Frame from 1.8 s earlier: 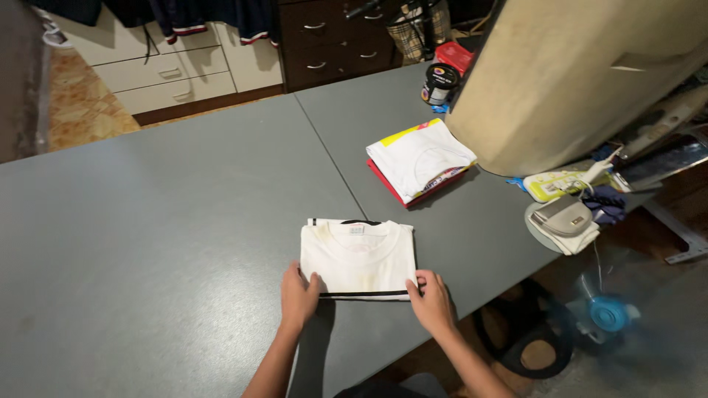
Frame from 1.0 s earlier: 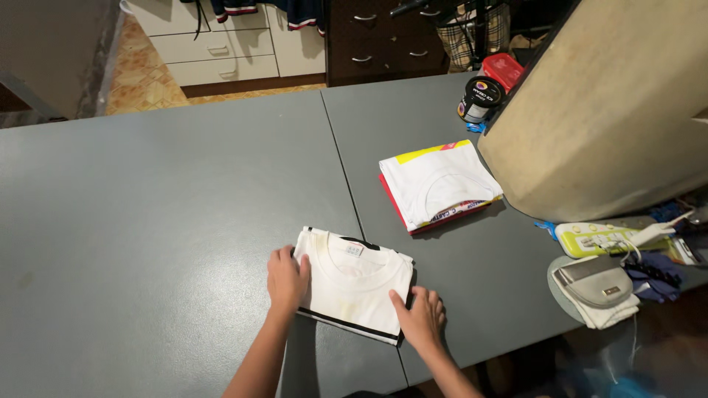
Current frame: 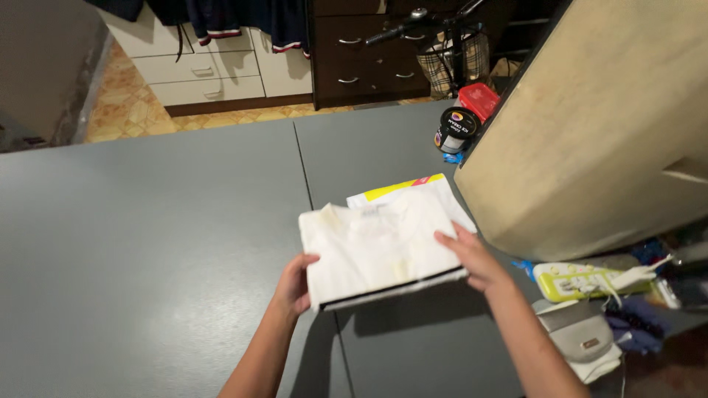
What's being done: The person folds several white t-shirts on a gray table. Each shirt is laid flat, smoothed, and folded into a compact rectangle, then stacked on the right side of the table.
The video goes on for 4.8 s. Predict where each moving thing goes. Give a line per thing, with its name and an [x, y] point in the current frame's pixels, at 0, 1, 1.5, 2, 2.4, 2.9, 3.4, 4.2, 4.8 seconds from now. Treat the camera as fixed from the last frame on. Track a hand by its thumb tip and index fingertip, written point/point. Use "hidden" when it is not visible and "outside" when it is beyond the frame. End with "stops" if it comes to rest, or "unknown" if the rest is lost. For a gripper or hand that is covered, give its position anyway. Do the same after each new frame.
folded white t-shirt with black stripe: [386, 248] [429, 187] [433, 182] [429, 195] [373, 223] stops
cream-white t-shirt with faint print: hidden hidden hidden hidden hidden outside outside outside [210, 287]
left hand: [318, 255]/[336, 247] [376, 218]/[357, 215] [379, 209]/[366, 203] [364, 224]/[351, 224] [254, 327]/[257, 313] outside outside outside [154, 227]/[103, 198]
right hand: [437, 234]/[430, 221] [456, 203]/[454, 197] [457, 196]/[463, 185] [402, 211]/[415, 182] [296, 305]/[298, 265] outside outside outside [271, 290]/[257, 282]

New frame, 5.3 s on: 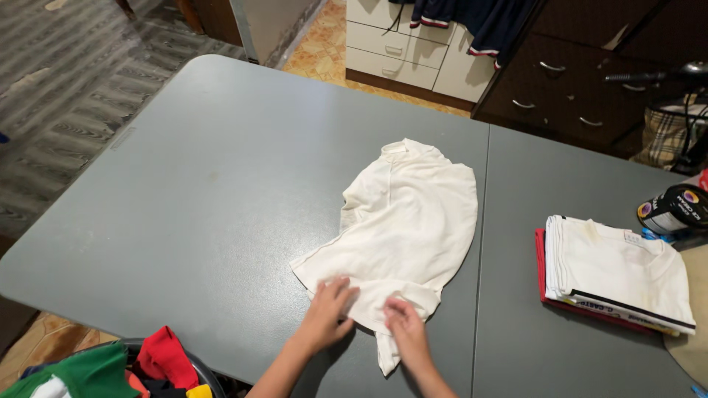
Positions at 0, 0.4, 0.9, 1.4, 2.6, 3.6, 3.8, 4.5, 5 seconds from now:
cream-white t-shirt with faint print: [400, 238] [408, 239] [419, 234] [416, 230] [408, 271] [391, 302] [372, 300] [371, 287] [373, 281]
left hand: [351, 319]/[357, 287] [315, 281]/[320, 257] [341, 273]/[336, 275] [367, 255]/[364, 254] [387, 267]/[382, 249] [357, 256]/[383, 257] [360, 259]/[396, 243] [361, 245]/[380, 245] [356, 237]/[371, 237]
right hand: [390, 313]/[388, 302] [425, 316]/[428, 305] [370, 304]/[381, 274] [399, 275]/[401, 248] [396, 280]/[398, 267] [424, 282]/[415, 259] [419, 270]/[438, 250] [420, 296]/[422, 294] [438, 304]/[431, 300]

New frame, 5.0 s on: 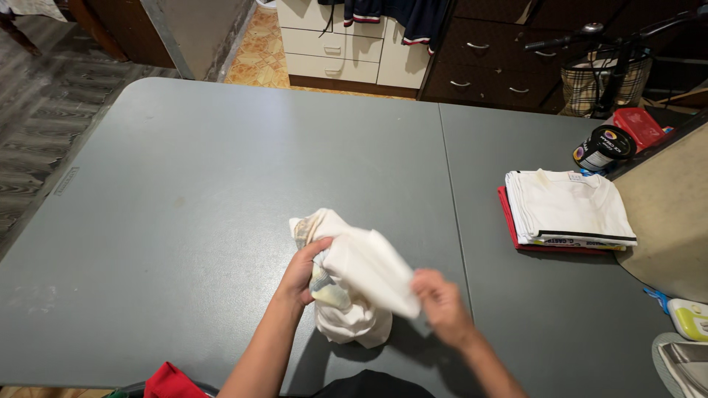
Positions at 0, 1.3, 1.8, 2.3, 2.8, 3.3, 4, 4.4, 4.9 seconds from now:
cream-white t-shirt with faint print: [354, 279] [358, 288] [351, 285] [353, 277] [342, 261] [353, 285] [348, 307] [359, 304] [356, 294]
left hand: [330, 240]/[344, 237] [327, 286]/[330, 303] [301, 232]/[337, 227] [291, 232]/[315, 227] [289, 239]/[321, 236] [308, 264]/[328, 258] [344, 276]/[354, 275] [368, 285]/[376, 282] [347, 253]/[365, 255]
right hand: [419, 287]/[411, 285] [386, 282]/[383, 281] [384, 295]/[385, 320] [456, 231]/[391, 236] [422, 249]/[378, 253] [434, 287]/[423, 304] [356, 307]/[346, 289] [398, 266]/[383, 263] [401, 298]/[400, 265]

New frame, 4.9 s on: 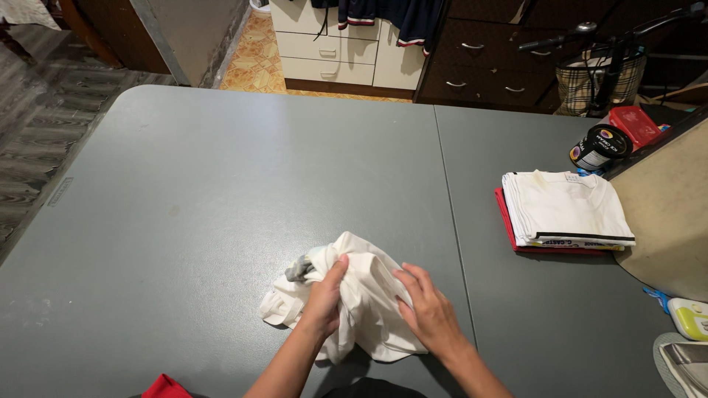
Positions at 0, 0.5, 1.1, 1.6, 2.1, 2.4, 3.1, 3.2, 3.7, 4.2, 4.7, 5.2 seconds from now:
cream-white t-shirt with faint print: [354, 298] [360, 301] [373, 286] [326, 204] [348, 212] [373, 225] [370, 214] [363, 215] [384, 245] [386, 243] [385, 237] [374, 237]
left hand: [343, 258]/[362, 259] [361, 266]/[369, 269] [340, 282]/[341, 268] [220, 291]/[201, 292] [325, 275]/[330, 258] [366, 294]/[366, 281] [246, 230]/[266, 224] [232, 239]/[249, 231] [281, 268]/[303, 264] [311, 284]/[313, 282] [282, 280]/[279, 283] [269, 289]/[263, 283]
right hand: [399, 301]/[397, 268] [441, 258]/[434, 242] [420, 237]/[411, 240] [346, 165]/[356, 140] [369, 267]/[369, 250] [420, 263]/[432, 242] [473, 234]/[474, 220] [473, 244]/[474, 232] [511, 284]/[483, 275] [509, 304]/[513, 297] [529, 322]/[534, 315] [492, 319]/[498, 309]

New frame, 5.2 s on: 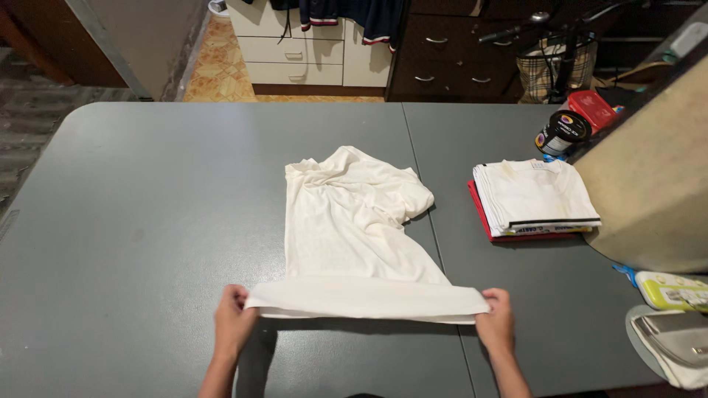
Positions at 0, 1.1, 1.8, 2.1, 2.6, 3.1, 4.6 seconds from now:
cream-white t-shirt with faint print: [356, 238] [360, 285] [215, 134] [244, 197] [251, 209] [303, 233] [315, 245]
left hand: [254, 302]/[247, 297] [339, 288]/[339, 291] [109, 252]/[114, 220] [206, 329]/[205, 317] [194, 349]/[193, 323] [366, 333]/[368, 324] [163, 309]/[150, 298]
right hand: [477, 306]/[482, 295] [385, 265]/[384, 275] [364, 132]/[355, 120] [376, 214]/[360, 205] [387, 217]/[370, 208] [420, 200]/[419, 182] [410, 285]/[413, 262]

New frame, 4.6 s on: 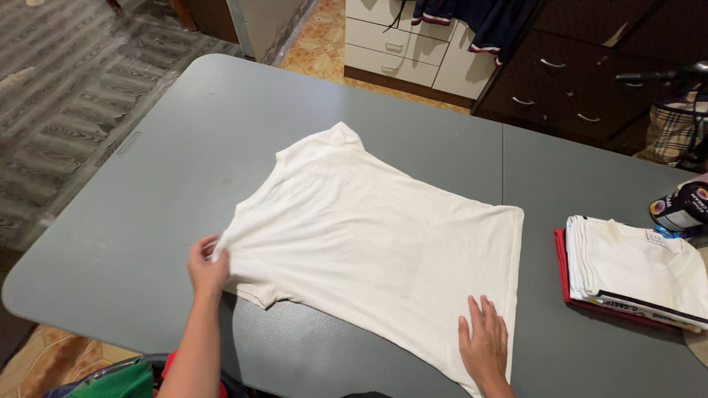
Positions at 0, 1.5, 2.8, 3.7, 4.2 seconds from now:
cream-white t-shirt with faint print: [376, 245] [360, 268] [344, 248] [352, 244] [367, 256]
left hand: [226, 255]/[218, 241] [297, 214]/[269, 194] [321, 182]/[289, 163] [331, 192]/[301, 164] [335, 188]/[313, 160]
right hand: [462, 321]/[471, 298] [478, 241]/[506, 230] [337, 160]/[338, 169] [358, 149]/[366, 135] [473, 235]/[500, 224]

